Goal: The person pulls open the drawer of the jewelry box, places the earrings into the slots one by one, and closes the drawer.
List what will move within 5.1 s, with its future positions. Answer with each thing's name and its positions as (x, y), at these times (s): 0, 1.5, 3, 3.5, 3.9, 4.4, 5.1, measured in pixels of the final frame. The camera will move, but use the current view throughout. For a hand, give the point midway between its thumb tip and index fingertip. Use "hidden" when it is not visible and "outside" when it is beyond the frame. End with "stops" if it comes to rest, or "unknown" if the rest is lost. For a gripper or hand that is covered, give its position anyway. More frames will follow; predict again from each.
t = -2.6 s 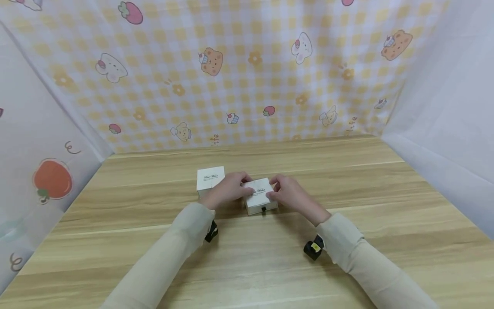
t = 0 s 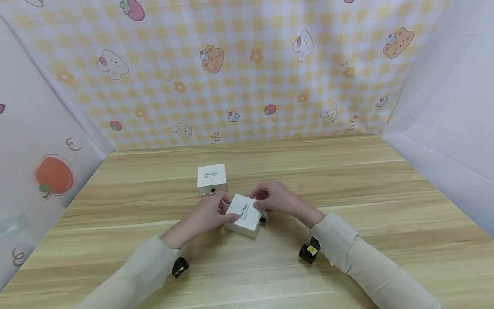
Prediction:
white jewelry box with sliding drawer: (244, 215) (236, 228) (239, 228) stops
left hand: (232, 212) (224, 219) (244, 227) stops
right hand: (250, 203) (237, 213) (253, 219) (255, 230) (254, 230) (255, 230) (258, 230)

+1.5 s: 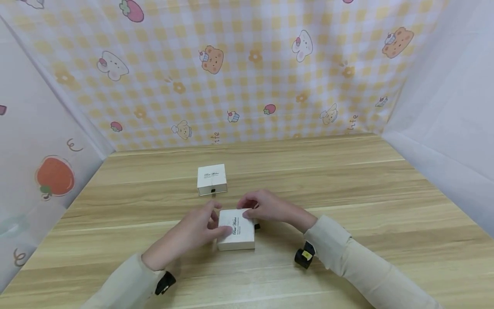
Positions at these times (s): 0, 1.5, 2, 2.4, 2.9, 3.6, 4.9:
white jewelry box with sliding drawer: (236, 228) (239, 228) (239, 228) (238, 228) (239, 228) (240, 229) (247, 229)
left hand: (224, 219) (244, 227) stops
right hand: (237, 214) (253, 219) (254, 230) (254, 231) (255, 230) (258, 230) (272, 229)

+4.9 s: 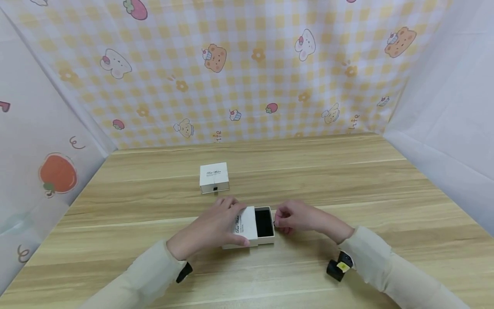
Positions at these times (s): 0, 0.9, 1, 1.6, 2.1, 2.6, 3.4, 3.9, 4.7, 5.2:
white jewelry box with sliding drawer: (249, 227) (256, 226) (256, 226) (258, 226) stops
left hand: (245, 226) (245, 226) (245, 226) (245, 226) (245, 226) (245, 226) (264, 224) stops
right hand: (275, 227) (289, 226) (289, 226) (292, 225) (293, 226) (293, 226) (293, 225) (294, 225) (297, 214) (314, 211)

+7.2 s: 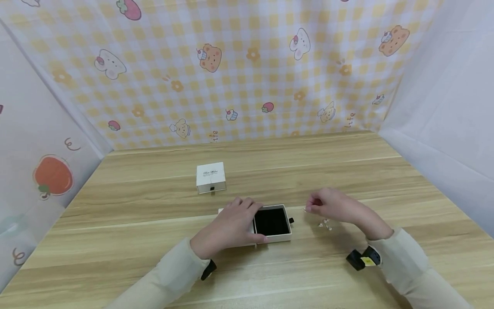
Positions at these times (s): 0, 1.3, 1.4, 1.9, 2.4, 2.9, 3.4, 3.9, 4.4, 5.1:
small white stud earring: (306, 209) (278, 215) (278, 215) (274, 208) (272, 207) (271, 207) (269, 208) (265, 213) stops
left hand: (263, 224) (276, 218) (276, 218) (272, 212) (269, 210) (269, 211) (261, 214) (259, 224) stops
right hand: (306, 212) (281, 218) (280, 217) (275, 210) (271, 208) (272, 209) (270, 210) (265, 215) stops

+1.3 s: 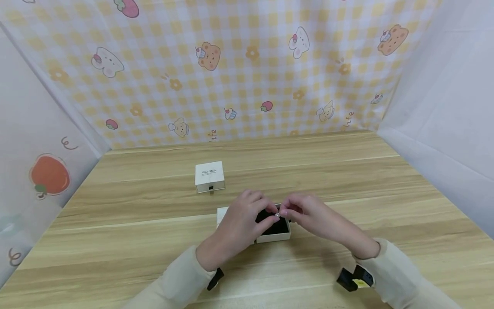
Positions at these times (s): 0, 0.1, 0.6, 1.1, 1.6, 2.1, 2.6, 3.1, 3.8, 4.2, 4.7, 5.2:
small white stud earring: (277, 215) (277, 215) (274, 207) (271, 206) (270, 206) (268, 207) (264, 212) (262, 215) (264, 213) (262, 216) stops
left hand: (275, 217) (275, 217) (271, 211) (269, 210) (268, 210) (260, 213) (258, 223) stops
right hand: (280, 217) (280, 217) (274, 209) (270, 208) (271, 208) (269, 209) (264, 214) (262, 217) stops

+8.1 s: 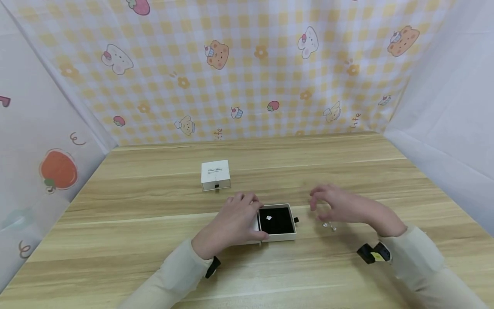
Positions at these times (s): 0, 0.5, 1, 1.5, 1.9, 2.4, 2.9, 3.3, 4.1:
small white stud earring: (325, 225) (325, 225) (325, 224) (323, 220) (308, 208) (280, 202) (276, 205) stops
left hand: (263, 223) (263, 223) (264, 223) (264, 223) (265, 216) (270, 205) (273, 207) stops
right hand: (314, 218) (326, 226) (326, 226) (322, 221) (309, 210) (281, 202) (276, 204) stops

